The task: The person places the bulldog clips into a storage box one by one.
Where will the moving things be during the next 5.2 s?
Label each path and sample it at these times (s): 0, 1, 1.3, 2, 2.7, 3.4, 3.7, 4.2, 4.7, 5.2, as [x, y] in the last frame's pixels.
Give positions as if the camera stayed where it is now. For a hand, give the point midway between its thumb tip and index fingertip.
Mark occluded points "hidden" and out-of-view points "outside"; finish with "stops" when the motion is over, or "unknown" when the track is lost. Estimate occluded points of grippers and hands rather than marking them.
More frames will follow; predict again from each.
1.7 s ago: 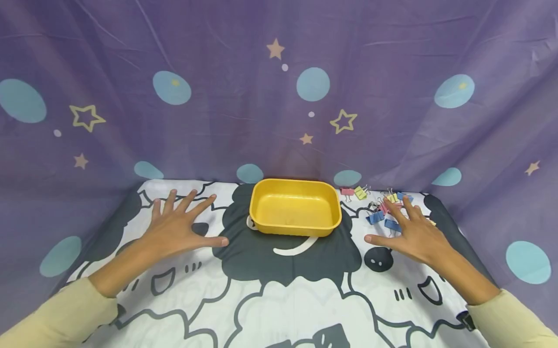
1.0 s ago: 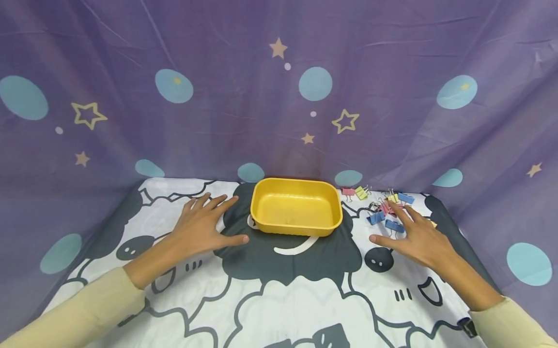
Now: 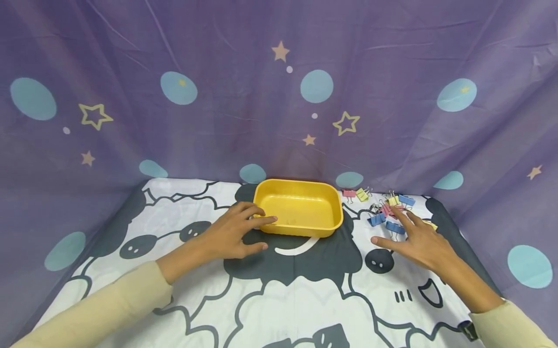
right hand: [379, 221] [390, 225] [391, 228] [404, 232] [414, 235] [414, 233] [414, 232] [414, 237] stops

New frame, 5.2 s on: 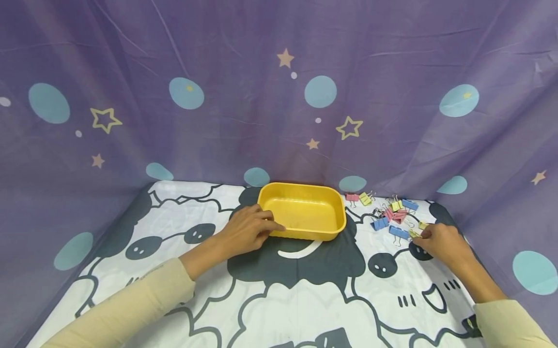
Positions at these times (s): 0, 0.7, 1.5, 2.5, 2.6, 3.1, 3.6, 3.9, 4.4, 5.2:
yellow bulldog clip: [414, 235] [414, 233] [416, 226] [405, 215] [403, 213] [395, 209] [385, 205] [377, 204] [365, 200] [341, 202]
right hand: [413, 241] [413, 237] [414, 228] [405, 216] [404, 215] [396, 211] [384, 207] [378, 205] [363, 202] [340, 203]

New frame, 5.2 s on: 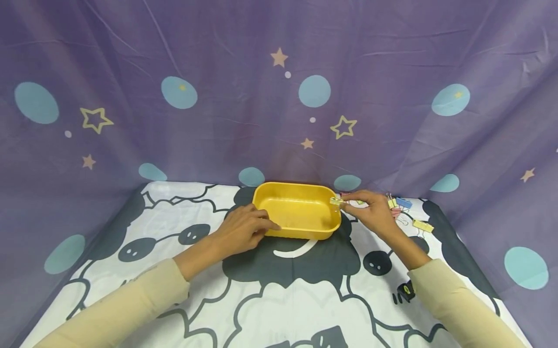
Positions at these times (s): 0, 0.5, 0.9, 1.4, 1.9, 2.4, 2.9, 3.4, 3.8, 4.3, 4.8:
yellow bulldog clip: [336, 201] [322, 206] [314, 208] [295, 216] stops
right hand: [335, 202] [321, 207] [314, 208] [317, 208] [327, 208] [340, 210] [358, 212] [376, 214] [384, 219] [390, 222] [396, 226]

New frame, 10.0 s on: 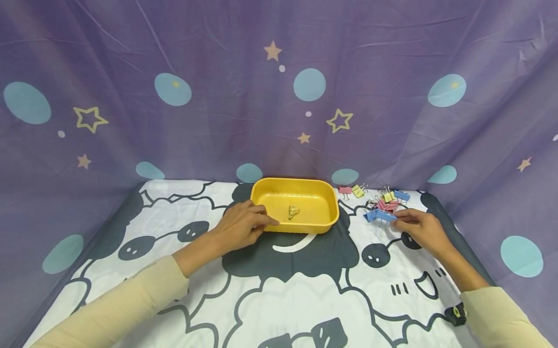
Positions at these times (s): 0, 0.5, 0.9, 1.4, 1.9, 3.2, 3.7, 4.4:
blue bulldog clip: [386, 217] [385, 216] [384, 214] [379, 212] [371, 206] [342, 194] [331, 194] [318, 198]
right hand: [386, 219] [384, 216] [386, 214] [382, 212] [373, 205] [343, 193] [332, 192] [320, 196]

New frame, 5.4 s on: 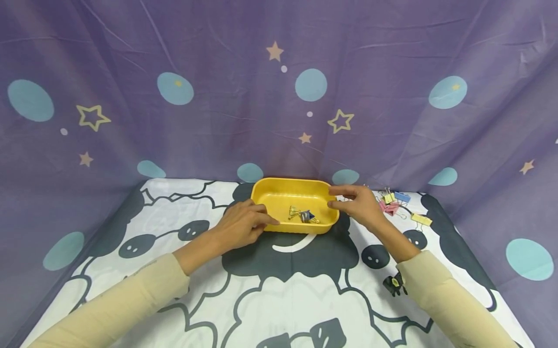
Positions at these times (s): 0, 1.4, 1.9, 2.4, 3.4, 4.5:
right hand: [323, 197] [363, 204] [372, 212] [373, 215] [372, 215] [371, 220]

